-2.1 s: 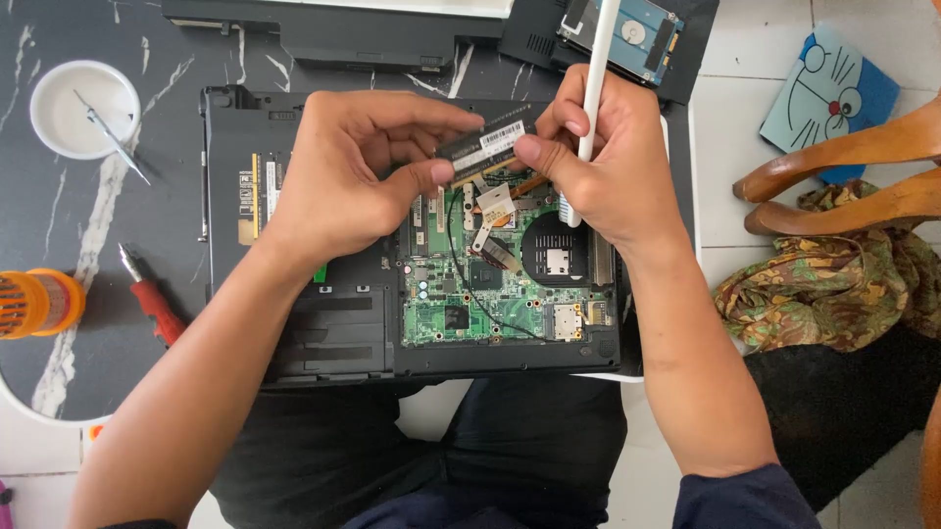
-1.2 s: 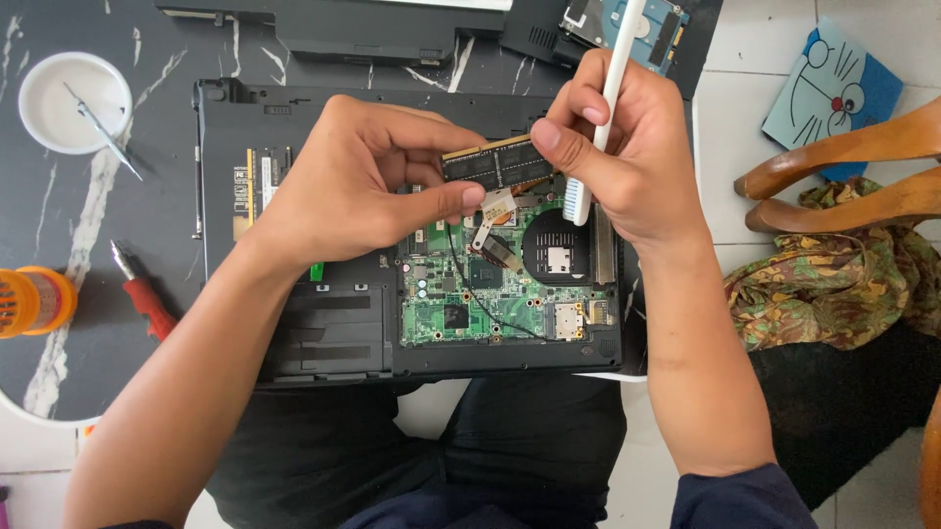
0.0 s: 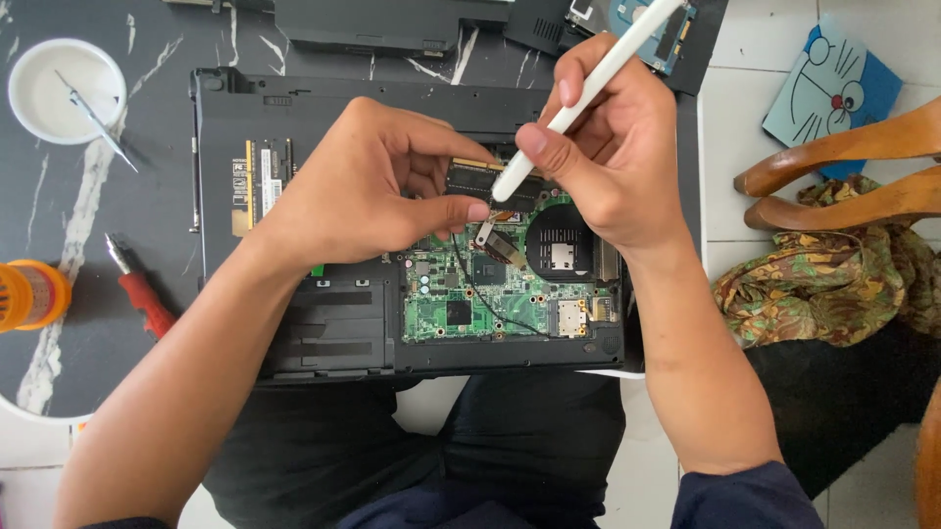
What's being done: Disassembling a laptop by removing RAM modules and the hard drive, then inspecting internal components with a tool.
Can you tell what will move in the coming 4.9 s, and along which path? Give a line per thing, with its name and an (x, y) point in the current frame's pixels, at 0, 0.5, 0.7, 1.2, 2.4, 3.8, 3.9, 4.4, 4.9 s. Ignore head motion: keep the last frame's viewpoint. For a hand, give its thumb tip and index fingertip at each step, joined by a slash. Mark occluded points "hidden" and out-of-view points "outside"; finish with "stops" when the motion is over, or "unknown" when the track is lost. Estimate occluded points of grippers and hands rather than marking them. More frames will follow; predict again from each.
black RAM module with white label: (493, 182) (487, 169) (490, 175) (480, 174) (480, 199) (512, 220) (511, 220) (507, 219) (500, 211)
white toothbrush: (588, 91) (616, 79) (607, 86) (622, 89) (589, 114) (628, 139) (626, 139) (623, 132) (590, 115)
left hand: (478, 222)/(496, 178) (474, 202)/(490, 162) (477, 207)/(491, 164) (464, 206)/(483, 171) (467, 211)/(485, 167) (459, 255)/(484, 191) (458, 256)/(482, 192) (456, 253)/(482, 194) (454, 243)/(485, 189)
right hand: (523, 141)/(568, 99) (548, 107)/(598, 79) (542, 109)/(591, 77) (571, 106)/(618, 68) (521, 179)/(574, 149) (581, 227)/(638, 162) (581, 230)/(637, 162) (584, 203)/(632, 164) (542, 213)/(598, 175)

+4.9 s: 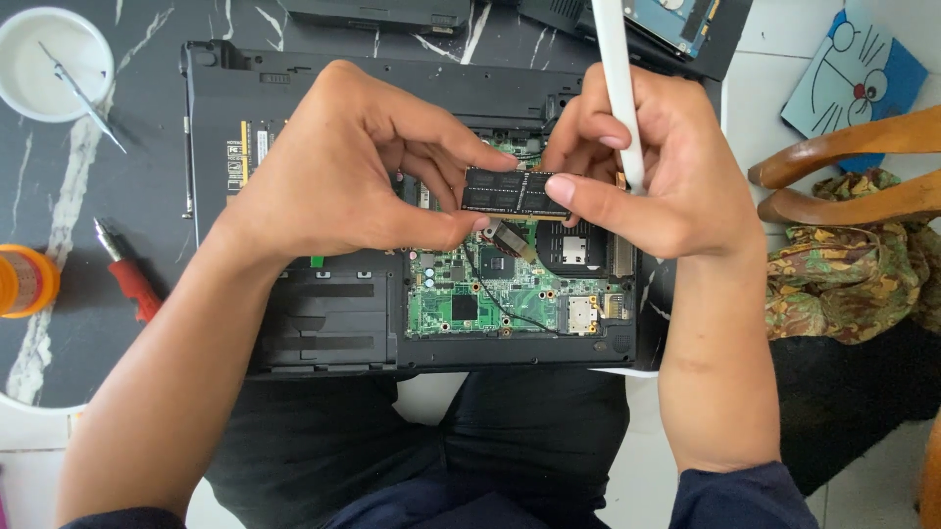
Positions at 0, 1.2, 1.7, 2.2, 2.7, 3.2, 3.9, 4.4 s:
black RAM module with white label: (516, 194) (460, 179) (450, 171) (435, 192) (438, 196) (445, 201) (424, 186) (431, 191)
white toothbrush: (620, 91) (593, 77) (651, 81) (667, 171) (650, 197) (648, 199) stops
left hand: (466, 227)/(501, 169) (451, 212)/(475, 156) (443, 181)/(462, 138) (443, 182)/(457, 156) (430, 163)/(454, 154) (423, 166)/(449, 125) (402, 139)/(420, 119) (413, 157)/(421, 141)
right hand: (558, 196)/(623, 157) (596, 102)/(579, 61) (671, 114)/(654, 59) (677, 180)/(683, 145) (673, 179)/(672, 177) (473, 259)/(457, 145) (504, 217)/(461, 204) (498, 242)/(467, 244)

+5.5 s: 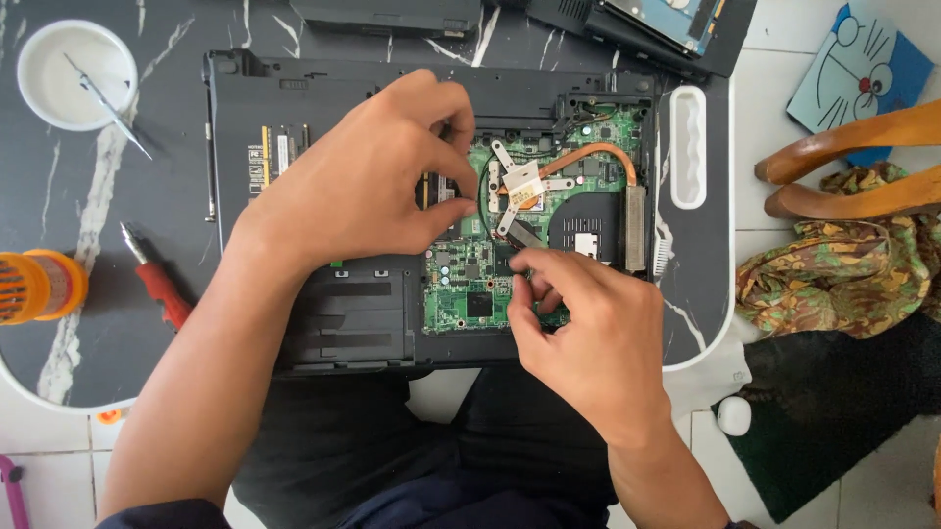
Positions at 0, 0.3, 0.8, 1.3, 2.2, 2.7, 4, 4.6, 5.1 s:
thin black cable: (496, 245) (497, 245) (496, 244) (496, 243) (503, 241) (501, 243) (512, 275) stops
left hand: (453, 210)/(467, 204) (466, 223)/(480, 218) (473, 224)/(485, 225) (471, 224)/(480, 227) (468, 225)/(479, 229) (470, 228)/(460, 235) (435, 205)/(450, 150) (425, 238)/(437, 144) (419, 242)/(445, 151)
right hand: (524, 287)/(519, 263) (529, 281)/(513, 257) (526, 289)/(507, 256) (517, 294)/(498, 255) (527, 274)/(507, 246) (524, 279)/(507, 249) (550, 242)/(539, 211) (487, 178)/(465, 144) (489, 189)/(477, 169)

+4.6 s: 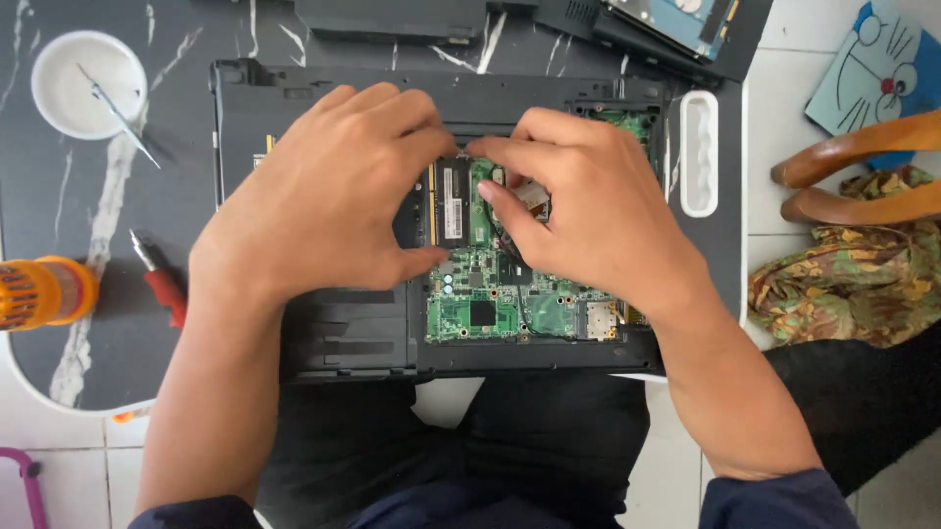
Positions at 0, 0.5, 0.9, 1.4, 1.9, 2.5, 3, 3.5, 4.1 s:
black RAM module with white label: (450, 201) (454, 200) (449, 200) (447, 196) (457, 187) (469, 202) (482, 206) (470, 207) (467, 208)
left hand: (432, 248)/(444, 154) (426, 252)/(453, 160) (434, 246)/(452, 156) (429, 259)/(456, 152) (443, 245)/(473, 139) (452, 248)/(461, 145) (428, 257)/(445, 152) (431, 255)/(441, 160) (431, 258)/(455, 164)
right hand: (496, 189)/(473, 154) (498, 199)/(485, 179) (477, 207)/(482, 196) (475, 199)/(484, 193) (488, 193)/(492, 188) (501, 272)/(484, 172) (517, 259)/(502, 207) (505, 262)/(490, 205) (497, 259)/(472, 217)

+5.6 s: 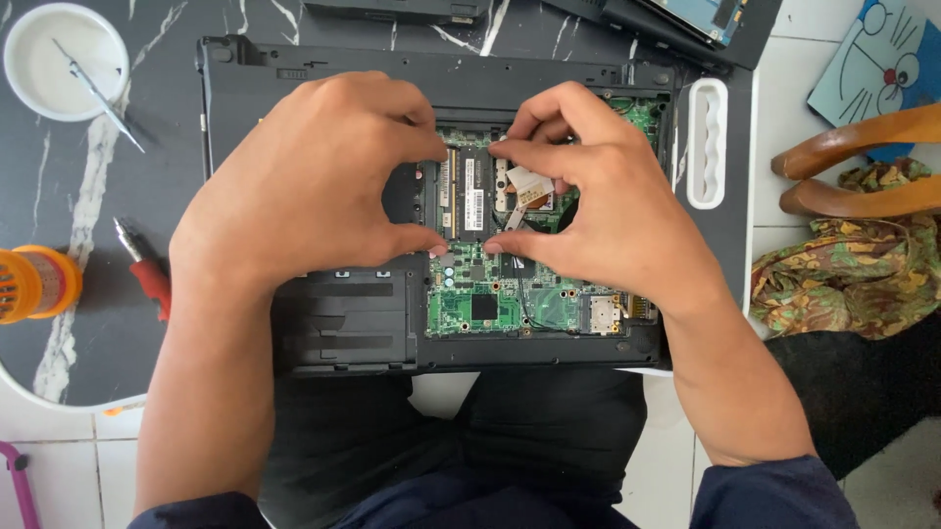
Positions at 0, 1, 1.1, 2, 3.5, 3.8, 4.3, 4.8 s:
thin black cable: (520, 281) (520, 281) (520, 281) (520, 281) (520, 281) (520, 281) (507, 243) (509, 245)
left hand: (420, 245)/(432, 164) (422, 242)/(434, 165) (421, 244)/(437, 167) (433, 247)/(453, 179) (436, 247)/(438, 200) (430, 248)/(462, 188) (433, 248)/(460, 196) (436, 249)/(456, 207)
right hand: (494, 252)/(487, 161) (488, 248)/(485, 167) (485, 247)/(485, 168) (488, 241)/(496, 196) (506, 248)/(485, 161) (513, 249)/(497, 150) (517, 270)/(521, 259) (526, 276)/(528, 268)

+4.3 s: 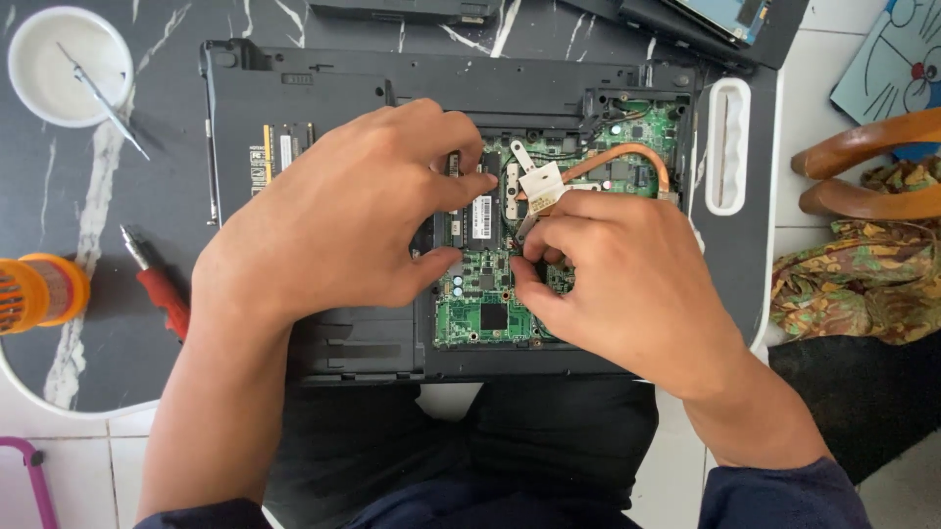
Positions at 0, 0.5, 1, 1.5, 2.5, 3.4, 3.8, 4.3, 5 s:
thin black cable: (522, 251) (524, 253) (528, 258) (519, 250) (530, 259) (538, 261) stops
left hand: (444, 251)/(473, 198) (447, 252)/(468, 210) (466, 252)/(465, 207) (471, 250)/(466, 207) (474, 246)/(478, 207) (476, 249)/(475, 207) (478, 250)/(476, 207) (480, 244)/(463, 203) (452, 250)/(442, 156)
right hand: (530, 274)/(535, 263) (540, 281)/(542, 272) (548, 280)/(536, 245) (527, 277)/(525, 230) (542, 290)/(555, 293) (557, 273)/(547, 253) (566, 282)/(540, 238) (571, 271)/(510, 209) (564, 264)/(508, 207)

